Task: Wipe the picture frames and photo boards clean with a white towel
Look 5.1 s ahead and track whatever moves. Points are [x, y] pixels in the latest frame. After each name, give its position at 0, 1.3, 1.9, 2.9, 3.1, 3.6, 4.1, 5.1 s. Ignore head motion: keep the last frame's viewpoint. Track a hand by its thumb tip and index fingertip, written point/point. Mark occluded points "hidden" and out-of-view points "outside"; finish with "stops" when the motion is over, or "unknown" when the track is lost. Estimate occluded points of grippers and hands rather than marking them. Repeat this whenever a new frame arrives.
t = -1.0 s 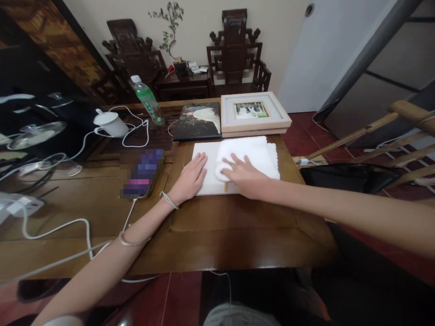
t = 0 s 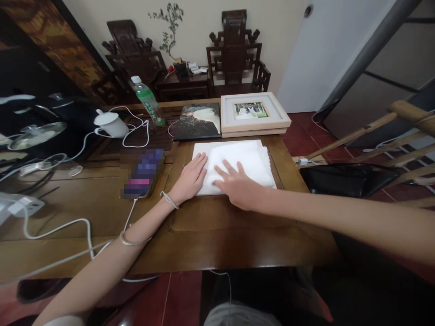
white towel: [242, 168] [237, 175] [221, 159] [209, 145] [237, 143] [268, 166] [259, 145] [259, 141]
left hand: [206, 170]/[209, 157] [206, 170]/[211, 157] [189, 155]/[197, 147] [207, 168]/[211, 164] [207, 168]/[212, 164] [208, 171]/[210, 161] stops
right hand: [232, 191]/[214, 183] [233, 195]/[221, 200] [219, 179]/[208, 186] [205, 147]/[199, 150] [234, 144]/[224, 142] [278, 178]/[275, 180] [259, 159]/[249, 161] [257, 149]/[252, 151]

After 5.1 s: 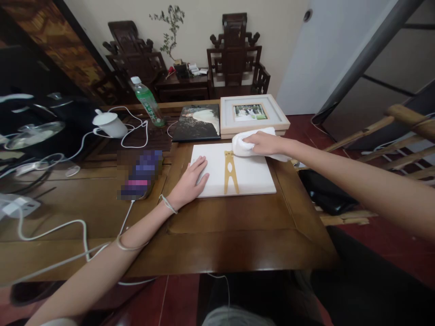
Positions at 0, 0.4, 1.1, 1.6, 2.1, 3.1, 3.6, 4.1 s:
white towel: [258, 143] [266, 161] [257, 145] [276, 178] [258, 155] [243, 158] [243, 173] [235, 169]
right hand: [255, 151]/[251, 152] [268, 173]/[262, 176] [257, 153]/[253, 154] [281, 199]/[266, 204] [258, 164]/[254, 165] [235, 171]/[221, 171] [235, 192]/[214, 188] [227, 183]/[213, 184]

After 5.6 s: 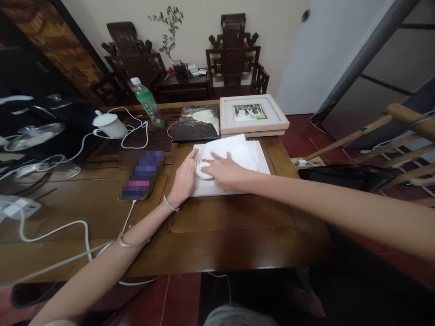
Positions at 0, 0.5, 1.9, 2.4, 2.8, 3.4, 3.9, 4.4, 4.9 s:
white towel: [228, 157] [236, 173] [277, 178] [257, 141] [268, 161] [258, 150] [276, 182] [255, 153] [248, 184]
left hand: [194, 160]/[199, 149] [206, 169]/[209, 159] stops
right hand: [221, 175]/[206, 176] [235, 190]/[226, 197] [288, 197]/[275, 203] [258, 149]/[254, 150] [272, 179]/[264, 182] [260, 159]/[258, 159] [282, 202]/[271, 207] [247, 157]/[237, 157] [243, 206]/[219, 202]

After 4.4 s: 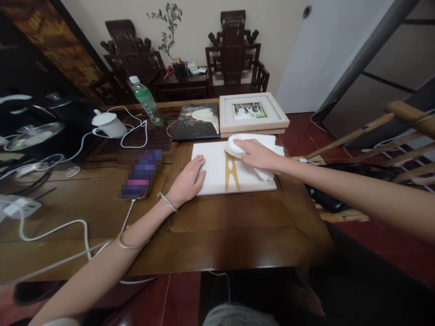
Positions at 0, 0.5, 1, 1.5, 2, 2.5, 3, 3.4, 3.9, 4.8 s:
white towel: [255, 151] [248, 183] [236, 145] [244, 189] [232, 151] [231, 183] [216, 146] [229, 143] [273, 169] [261, 150]
left hand: [206, 172]/[207, 161] [206, 171]/[208, 161] [207, 171]/[209, 160] [206, 171]/[208, 161] [201, 164]/[204, 153] [204, 166]/[209, 157] [208, 173]/[210, 161] stops
right hand: [247, 156]/[237, 155] [243, 205]/[218, 201] [231, 161]/[214, 159] [238, 215]/[214, 212] [222, 168]/[206, 166] [230, 204]/[217, 211] [206, 151]/[202, 154] [221, 147]/[216, 150] [278, 188]/[264, 191] [264, 162]/[260, 161]

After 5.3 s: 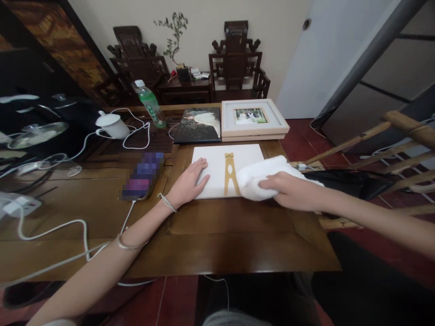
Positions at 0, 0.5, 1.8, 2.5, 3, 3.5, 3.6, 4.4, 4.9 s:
white towel: [273, 178] [259, 149] [246, 175] [238, 149] [243, 189] [235, 151] [236, 154] [236, 159] [228, 186]
left hand: [209, 176]/[209, 166] [209, 176]/[209, 166] [209, 177]/[209, 166] [209, 176]/[210, 165] [205, 174]/[208, 160] [206, 174]/[209, 160] [205, 173]/[209, 160] [204, 169]/[207, 158] [199, 165]/[199, 154]
right hand: [281, 194]/[274, 196] [257, 162]/[249, 163] [249, 197]/[221, 195] [234, 165]/[217, 161] [243, 217]/[215, 211] [231, 167]/[212, 164] [232, 171]/[212, 168] [231, 177]/[213, 175] [236, 202]/[218, 213]

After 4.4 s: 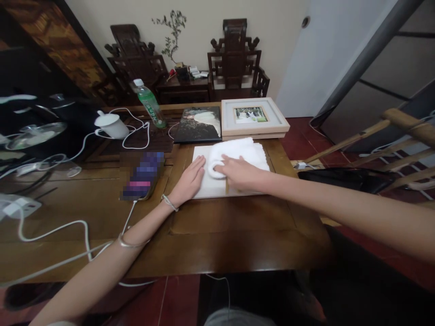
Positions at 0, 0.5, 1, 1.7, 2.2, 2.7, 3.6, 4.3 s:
white towel: [237, 158] [229, 186] [269, 164] [245, 165] [292, 98] [286, 162] [299, 129] [261, 179]
white photo board with couple portrait and yellow stand: [232, 170] [232, 170] [232, 170] [233, 166] [244, 108] [243, 152] [233, 150] [197, 128]
left hand: [205, 168]/[208, 158] [199, 165]/[200, 153] [197, 163]/[192, 152] [174, 153]/[193, 151] [206, 169]/[216, 159] [203, 171]/[210, 165] [192, 162]/[199, 154] [174, 149]/[175, 140]
right hand: [232, 177]/[213, 174] [237, 202]/[219, 212] [279, 186]/[261, 186] [244, 190]/[229, 187] [264, 133]/[279, 124] [282, 119]/[267, 120] [306, 145]/[304, 147] [222, 157]/[205, 148]

